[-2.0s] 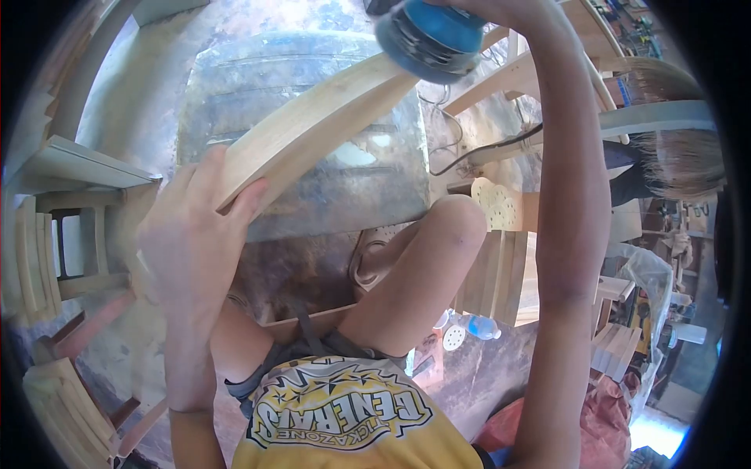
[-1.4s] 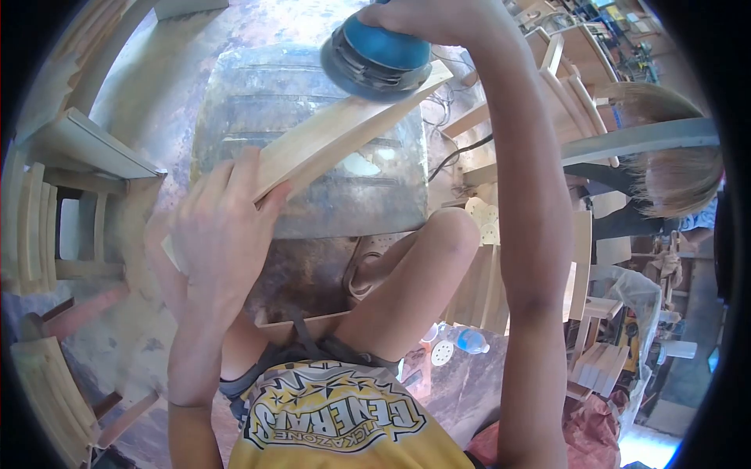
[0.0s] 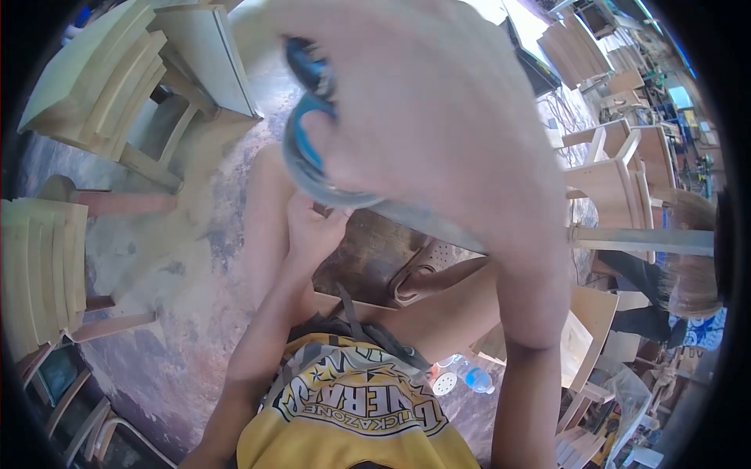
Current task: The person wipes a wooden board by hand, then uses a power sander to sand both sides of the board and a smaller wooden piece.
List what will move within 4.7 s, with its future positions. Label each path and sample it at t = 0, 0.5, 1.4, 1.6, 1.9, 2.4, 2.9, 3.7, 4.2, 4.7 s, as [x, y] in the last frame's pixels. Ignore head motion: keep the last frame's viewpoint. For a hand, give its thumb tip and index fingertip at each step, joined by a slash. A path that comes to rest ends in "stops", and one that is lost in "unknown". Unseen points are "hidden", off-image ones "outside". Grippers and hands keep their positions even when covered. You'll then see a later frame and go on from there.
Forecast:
blue orbital sander: [329, 141] [534, 141] [455, 139] [432, 114] [441, 78] [446, 82] [403, 59] [377, 57] [374, 81] [377, 138]
wide light wooden board: [443, 157] [425, 161] [386, 183] [381, 186] [385, 183] [386, 183] [389, 178] [386, 167] [379, 180] [380, 183]
left hand: [348, 212]/[335, 172] [316, 154]/[384, 180] [390, 280]/[389, 262] [383, 287]/[378, 265] [352, 277]/[328, 255] [326, 258]/[305, 243] [326, 251]/[306, 237] [336, 249]/[320, 230] [335, 245]/[322, 227] [296, 244]/[320, 223]
right hand: [320, 98]/[311, 44] [550, 115]/[562, 80] [456, 124]/[467, 93] [437, 100]/[443, 70] [455, 62]/[457, 47] [458, 68]/[466, 56] [416, 36]/[416, 26] [381, 36]/[385, 15] [375, 56]/[383, 34] [385, 123]/[395, 96]

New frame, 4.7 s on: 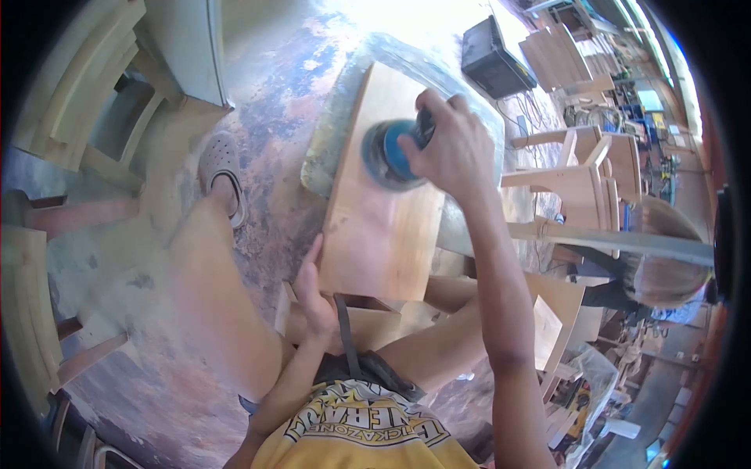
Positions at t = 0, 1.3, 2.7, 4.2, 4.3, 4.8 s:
blue orbital sander: [399, 151] [403, 134] [390, 150] [384, 211] [396, 195] [378, 217]
wide light wooden board: [387, 193] [398, 181] [413, 177] [410, 193] stops
left hand: [299, 262]/[319, 234] [366, 253]/[342, 220] [372, 232]/[350, 203] [357, 246]/[350, 208] stops
right hand: [408, 136]/[423, 107] [411, 115]/[428, 90] [403, 129]/[418, 104] [405, 193]/[420, 170] [415, 177]/[430, 155] [399, 199]/[414, 178]

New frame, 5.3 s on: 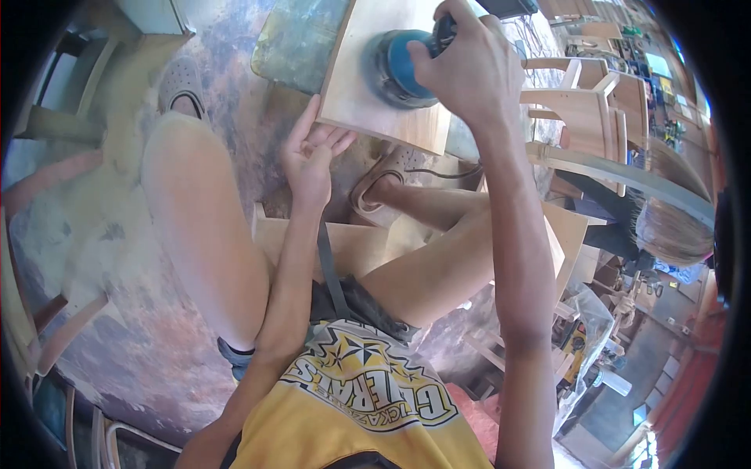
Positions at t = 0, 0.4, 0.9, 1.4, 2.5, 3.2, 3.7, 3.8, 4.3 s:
blue orbital sander: [408, 66] [416, 80] [401, 86] [433, 111] [435, 107] [460, 115] [425, 61] [418, 41] [415, 69]
wide light wooden board: [393, 53] [398, 51] [394, 59] [390, 64] [377, 82] [390, 59] [390, 63] [389, 64] [393, 51]
left hand: [330, 142]/[316, 94] [322, 119]/[316, 86] [297, 126]/[317, 89] [334, 124]/[314, 91] [353, 123]/[313, 92] [349, 121]/[306, 96] [350, 125]/[306, 102] [351, 126]/[308, 102] [339, 124]/[293, 82]
right hand: [425, 43]/[447, 22] [432, 63]/[450, 39] [429, 69]/[452, 48] [455, 101]/[474, 81] [462, 90]/[481, 77] [477, 105]/[495, 87] [443, 48]/[463, 27] [426, 28]/[450, 4] [432, 45]/[450, 23]

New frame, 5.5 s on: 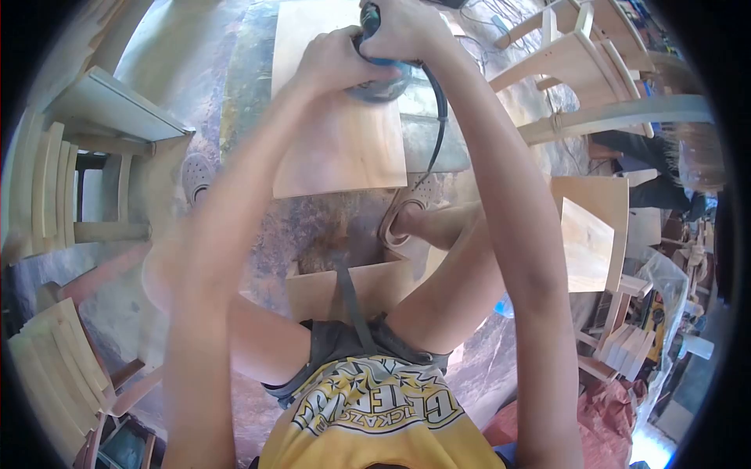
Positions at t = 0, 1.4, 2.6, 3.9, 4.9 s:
blue orbital sander: [379, 68] [368, 58] [259, 75] [324, 127] [370, 132]
wide light wooden board: [338, 100] [338, 100] [325, 114] [314, 96] [328, 85]
left hand: [391, 73]/[365, 46] [381, 74]/[377, 42] [297, 191]/[267, 171] [295, 202]/[258, 160] [363, 163]/[337, 92]
right hand: [368, 37]/[375, 19] [362, 26]/[368, 9] [263, 44]/[257, 17] [331, 108]/[324, 76] [380, 121]/[367, 87]

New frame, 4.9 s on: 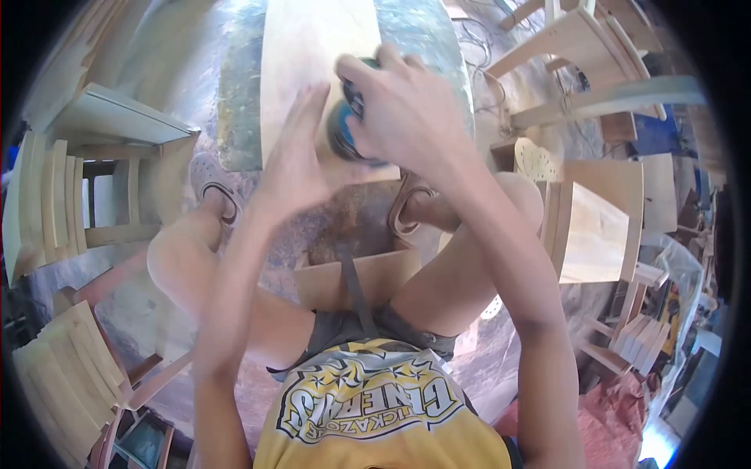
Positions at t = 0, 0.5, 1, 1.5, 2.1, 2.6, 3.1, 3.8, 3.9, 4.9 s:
blue orbital sander: [357, 124] [350, 146] [312, 159] [351, 70] outside outside outside [317, 2] [315, 1] [332, 4]
left hand: [355, 155]/[322, 85] [289, 97]/[291, 59] [287, 67]/[286, 40] [299, 43]/[285, 17] [281, 16]/outside [278, 14]/outside [268, 13]/[265, 3] [269, 9]/outside [269, 11]/outside [313, 15]/outside
right hand: [366, 111]/[350, 79] [356, 121]/[338, 91] [324, 148]/[303, 110] [357, 50]/[359, 24] outside outside outside outside outside outside

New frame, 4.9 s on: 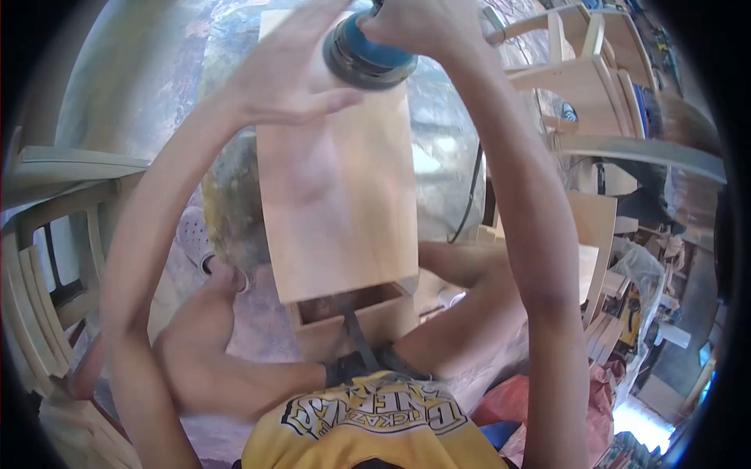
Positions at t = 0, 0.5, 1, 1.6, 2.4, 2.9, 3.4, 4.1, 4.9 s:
blue orbital sander: [371, 48] [426, 144] [408, 232] [325, 40] [397, 28] [419, 220] [411, 34] [366, 13] [327, 150]
left hand: [351, 69]/outside [439, 168]/[439, 105] [427, 244]/[404, 180] [353, 63]/[328, 17] [414, 50]/[391, 7] [398, 241]/[362, 186] [394, 151]/[353, 95] [422, 196]/[384, 138] [300, 310]/[276, 286]
right hand: [389, 10]/outside [429, 108]/[433, 66] [419, 239]/[414, 187] outside outside [431, 204]/[433, 163] outside outside [337, 103]/[332, 67]

